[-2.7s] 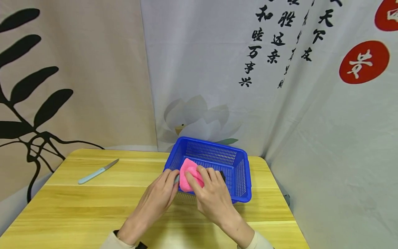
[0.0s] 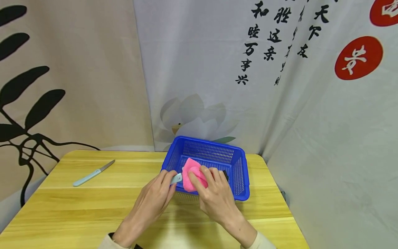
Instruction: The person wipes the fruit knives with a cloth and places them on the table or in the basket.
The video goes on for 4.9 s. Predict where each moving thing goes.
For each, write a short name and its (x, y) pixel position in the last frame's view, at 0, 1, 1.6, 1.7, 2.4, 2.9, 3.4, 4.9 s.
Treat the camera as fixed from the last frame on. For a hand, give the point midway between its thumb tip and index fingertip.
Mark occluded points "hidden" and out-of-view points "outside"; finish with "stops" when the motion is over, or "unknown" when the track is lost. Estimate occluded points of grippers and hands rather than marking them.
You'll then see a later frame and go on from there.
pink cloth: (193, 174) (212, 165) (183, 172) (184, 171) (202, 167) (210, 163) (186, 172) (206, 164)
fruit knife with light blue handle: (180, 178) (177, 174) (177, 172) (177, 172) (177, 170) (177, 168) (174, 173) (174, 167)
left hand: (172, 179) (167, 177) (168, 172) (168, 172) (167, 174) (166, 171) (170, 171) (164, 171)
right hand: (193, 179) (209, 169) (185, 177) (185, 176) (201, 171) (208, 168) (188, 176) (203, 168)

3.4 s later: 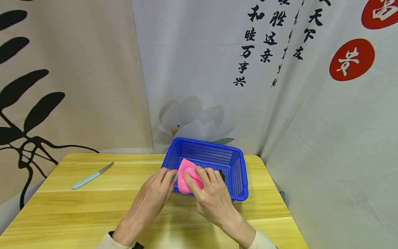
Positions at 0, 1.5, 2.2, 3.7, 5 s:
pink cloth: (188, 176) (208, 166) (185, 177) (216, 169) (196, 174)
fruit knife with light blue handle: (176, 177) (176, 171) hidden (180, 180) (183, 185)
left hand: (172, 175) (166, 175) (170, 177) (175, 183) (178, 190)
right hand: (190, 180) (205, 171) (186, 181) (215, 175) (195, 178)

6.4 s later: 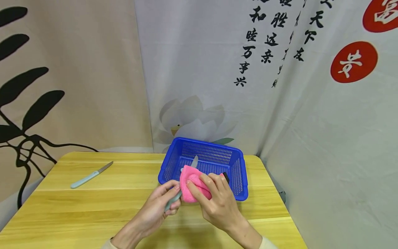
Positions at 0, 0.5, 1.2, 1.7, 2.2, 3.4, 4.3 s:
pink cloth: (193, 183) (198, 176) (213, 159) (203, 175) (194, 185) (218, 160) (196, 186)
fruit knife with light blue handle: (178, 194) (184, 185) (188, 185) (185, 182) (178, 194) (187, 183) (180, 194)
right hand: (192, 186) (197, 180) (212, 164) (201, 178) (191, 188) (215, 165) (193, 188)

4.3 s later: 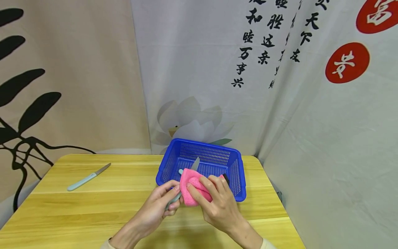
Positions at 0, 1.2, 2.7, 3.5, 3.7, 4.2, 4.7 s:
pink cloth: (193, 187) (212, 164) (234, 190) (231, 191) (230, 191) (226, 192) (221, 194)
fruit knife with light blue handle: (178, 196) (188, 192) (202, 157) (192, 185) stops
left hand: (178, 189) (180, 196) (192, 158) (191, 154) (189, 158) (152, 162) (102, 166)
right hand: (190, 189) (210, 168) (231, 193) (229, 195) (227, 194) (223, 196) (219, 198)

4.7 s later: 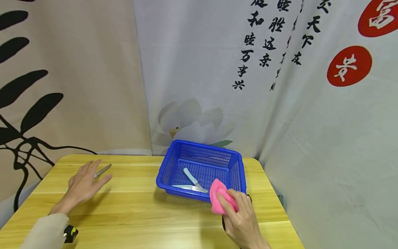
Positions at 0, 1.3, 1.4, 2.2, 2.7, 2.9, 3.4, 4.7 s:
pink cloth: (221, 196) (220, 198) (220, 197) (214, 193) (196, 185) (191, 185) (192, 183) (200, 180)
fruit knife with light blue handle: (96, 175) (96, 180) (96, 181) (128, 172) (162, 177) (172, 179) (178, 182) (180, 182)
left hand: (102, 166) (91, 182) (91, 183) (123, 175) (155, 179) (165, 181) (173, 182) (173, 183)
right hand: (219, 200) (217, 202) (217, 201) (211, 197) (194, 189) (188, 189) (190, 186) (199, 183)

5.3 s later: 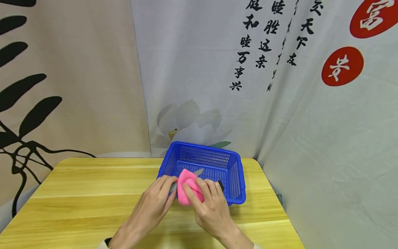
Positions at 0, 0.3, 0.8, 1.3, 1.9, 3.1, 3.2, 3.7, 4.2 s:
pink cloth: (189, 187) (196, 182) (205, 174) (209, 173) (187, 190) (213, 169) (215, 168) (190, 188) (190, 187)
right hand: (188, 189) (195, 185) (203, 177) (207, 178) (185, 193) (211, 174) (212, 173) (188, 191) (189, 191)

